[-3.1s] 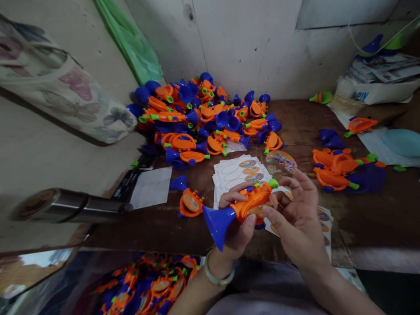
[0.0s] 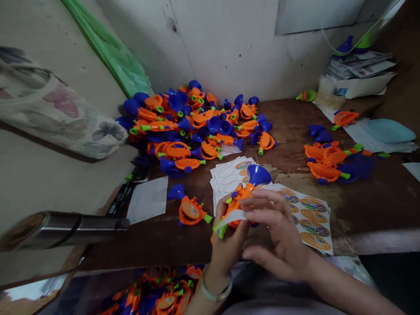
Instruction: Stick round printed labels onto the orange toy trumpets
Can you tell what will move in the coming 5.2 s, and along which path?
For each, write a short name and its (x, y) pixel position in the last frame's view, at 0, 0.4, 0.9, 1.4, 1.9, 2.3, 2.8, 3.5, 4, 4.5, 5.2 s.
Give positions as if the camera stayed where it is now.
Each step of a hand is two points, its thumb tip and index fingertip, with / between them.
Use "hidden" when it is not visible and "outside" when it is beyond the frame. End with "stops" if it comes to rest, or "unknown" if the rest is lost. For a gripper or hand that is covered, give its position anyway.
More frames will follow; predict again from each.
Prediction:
orange toy trumpet with blue bell: (239, 201) (244, 205) (245, 204) (245, 203) (244, 202) (244, 203) (243, 204) (175, 202) (177, 206) stops
white sheet of oval stickers: (231, 176) (231, 176) (231, 176) (231, 176) (231, 176) (231, 176) (231, 176) (240, 185) (240, 179) (265, 185) (266, 182)
multicolored oval sticker: (230, 218) (252, 210) (253, 211) (252, 209) (252, 206) (250, 207) (247, 208) hidden hidden hidden hidden
multicolored oval sticker: (243, 164) (243, 164) (243, 164) (243, 164) (243, 164) (243, 164) (243, 164) (243, 164) (243, 164) (265, 181) (269, 177)
left hand: (249, 214)/(238, 194) (254, 223)/(236, 190) (261, 221)/(242, 190) (256, 217)/(241, 191) (251, 213)/(242, 192) (251, 216)/(243, 194) (248, 215)/(239, 195) (201, 218)/(194, 199) (245, 199)/(249, 183) (262, 175)/(261, 162) (266, 174)/(265, 164)
right hand: (241, 251)/(242, 218) (254, 204)/(265, 198) (255, 201)/(266, 197) (254, 200)/(266, 196) (252, 200)/(264, 195) (252, 198)/(260, 195) (253, 195)/(268, 173) (252, 182)/(256, 171) (258, 176)/(253, 177) (273, 179)/(269, 177) (277, 183)/(266, 187)

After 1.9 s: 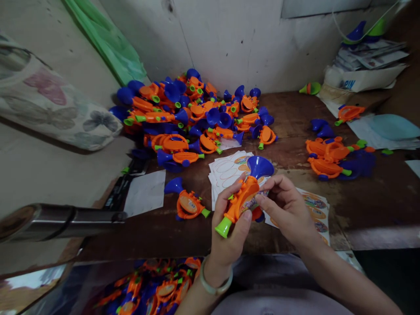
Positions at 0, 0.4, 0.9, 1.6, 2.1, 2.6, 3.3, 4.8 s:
orange toy trumpet with blue bell: (243, 199) (243, 200) (242, 200) (173, 196) (174, 201) stops
white sheet of oval stickers: (230, 171) (230, 171) (230, 171) (239, 180) (239, 174) (266, 180) (268, 174) (268, 182)
orange oval sticker: (247, 166) (247, 166) (247, 166) (247, 166) (247, 166) (247, 166) (247, 166) (271, 182)
multicolored oval sticker: (241, 160) (241, 160) (241, 160) (241, 160) (241, 160) (265, 176) (269, 173) (280, 175)
left hand: (250, 209)/(241, 187) (250, 212)/(242, 189) (247, 211)/(238, 191) (199, 213)/(192, 193) (244, 194)/(249, 178) (262, 170)/(262, 156) (266, 169)/(265, 159) (270, 165)/(263, 161)
right hand: (252, 196)/(264, 192) (252, 194)/(260, 191) (252, 191)/(269, 169) (252, 177)/(256, 167) (258, 171)/(253, 172) (273, 175)/(269, 172) (278, 179)/(266, 182) (282, 183)/(272, 181)

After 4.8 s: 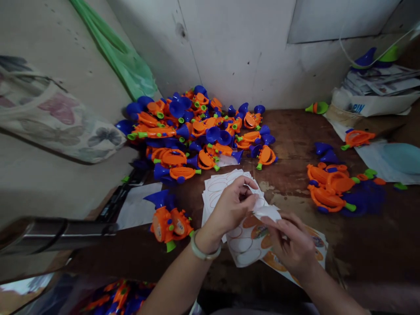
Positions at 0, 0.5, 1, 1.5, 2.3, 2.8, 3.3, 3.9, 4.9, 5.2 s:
orange toy trumpet with blue bell: (181, 173) (181, 173) (212, 177) (269, 209) (248, 214) (251, 215) (252, 215) (251, 212) (249, 216) (255, 215)
white sheet of oval stickers: (248, 233) (229, 195) stops
orange oval sticker: (264, 213) (269, 193) (273, 175) (284, 164) (258, 175) (261, 219) (256, 218) (257, 216) (249, 221) (251, 219)
multicolored oval sticker: (270, 213) (280, 194) (289, 176) (315, 161) (287, 162) (295, 167) (287, 168) (286, 169) (315, 168) (274, 168)
left hand: (262, 198)/(255, 192) (222, 178)/(222, 171) (215, 184)/(217, 171) (258, 243)/(261, 213) (258, 220)/(247, 198) (258, 238)/(244, 196) (265, 237)/(248, 201) (255, 226)/(246, 201) (251, 231)/(238, 205) (247, 217)/(247, 199)
right hand: (273, 221)/(260, 220) (269, 238)/(262, 233) (273, 211)/(297, 185) (287, 193)/(310, 166) (251, 214)/(287, 173) (273, 213)/(307, 181) (264, 210)/(293, 181) (264, 210)/(294, 182) (266, 199)/(322, 179) (268, 206)/(281, 173)

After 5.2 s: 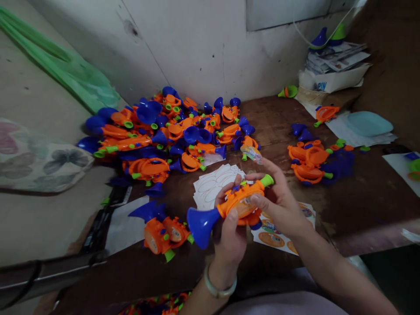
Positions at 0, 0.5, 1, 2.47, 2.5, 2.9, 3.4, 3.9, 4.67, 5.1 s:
orange toy trumpet with blue bell: (240, 201) (232, 199) (230, 207) (230, 207) (230, 208) (190, 217) (176, 227) stops
white sheet of oval stickers: (216, 186) (216, 186) (216, 186) (216, 186) (216, 186) (216, 186) (222, 204) (198, 249) (202, 268) (211, 263)
multicolored oval sticker: (252, 154) (224, 207) (241, 210) (237, 212) (237, 213) (219, 217) (198, 221) (178, 225) stops
multicolored oval sticker: hidden hidden hidden hidden hidden (241, 195) (241, 195) (241, 195) (244, 224) (242, 223)
left hand: (234, 205)/(234, 189) (236, 204)/(225, 185) (241, 225)/(226, 191) (237, 220)/(223, 198) (236, 220)/(223, 199) (205, 227)/(202, 211) (212, 227)/(211, 202) (220, 187)/(222, 180) (226, 197)/(230, 191) (223, 198)/(228, 196)
right hand: (253, 190)/(261, 157) (245, 232)/(241, 207) (243, 197)/(255, 194) (241, 194)/(247, 189) (241, 194)/(247, 185) (250, 187)/(254, 174) (247, 192)/(243, 186) (247, 215)/(244, 209) (253, 216)/(246, 217) (252, 218)/(245, 221)

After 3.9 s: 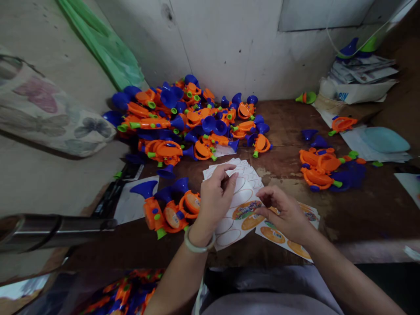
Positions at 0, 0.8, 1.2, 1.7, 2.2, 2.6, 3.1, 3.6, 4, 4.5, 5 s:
white sheet of oval stickers: (236, 213) (245, 218) (248, 217) (246, 222) (250, 219) (256, 213) (263, 218) (276, 215) (272, 220) (247, 196) (231, 181)
multicolored oval sticker: (246, 210) (251, 217) (251, 215) (262, 204) (273, 192) (272, 199) (293, 232) (291, 194) (298, 212) (298, 218) (306, 194)
orange oval sticker: (253, 221) (253, 221) (253, 221) (253, 221) (253, 221) (253, 221) (253, 221) (270, 225) (268, 227) (270, 229) (278, 198)
left hand: (234, 176)/(236, 170) (243, 185)/(246, 180) (240, 185)/(245, 183) (227, 175)/(227, 172) (231, 174)/(232, 174) (233, 175)/(235, 175) (239, 172)/(236, 170) (240, 174)/(240, 174) (241, 174)/(238, 175) (225, 160)/(228, 160) (218, 155)/(213, 146)
right hand: (255, 207)/(255, 200) (265, 207)/(259, 206) (264, 208)/(257, 209) unknown

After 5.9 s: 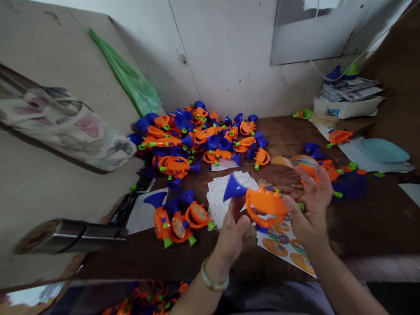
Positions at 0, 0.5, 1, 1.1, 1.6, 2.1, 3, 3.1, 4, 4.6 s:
orange toy trumpet with blue bell: (265, 206) (249, 212) (252, 211) (252, 211) (252, 210) (252, 208) (249, 212) (249, 213) (242, 214) (251, 210)
multicolored oval sticker: (306, 163) (292, 174) (278, 179) (279, 179) (275, 179) (274, 178) (278, 171) (308, 150) (258, 204) (256, 214)
orange oval sticker: (283, 162) (261, 217) (258, 217) (258, 218) (259, 216) (259, 215) (255, 218) (255, 217) hidden hidden
left hand: (250, 213)/(250, 198) (250, 223)/(237, 191) (262, 231)/(246, 201) (260, 229)/(245, 201) (257, 223)/(245, 202) (256, 219)/(245, 202) (251, 222)/(239, 206) (251, 221)/(238, 203) (252, 219)/(236, 192) (258, 228)/(243, 196)
right hand: (283, 196)/(313, 168) (278, 209)/(306, 180) (269, 209)/(291, 180) (269, 209)/(291, 181) (268, 209)/(287, 179) (268, 208)/(286, 178) (264, 202)/(288, 175) (265, 200)/(299, 168) (257, 234)/(260, 210) (260, 202)/(267, 204)

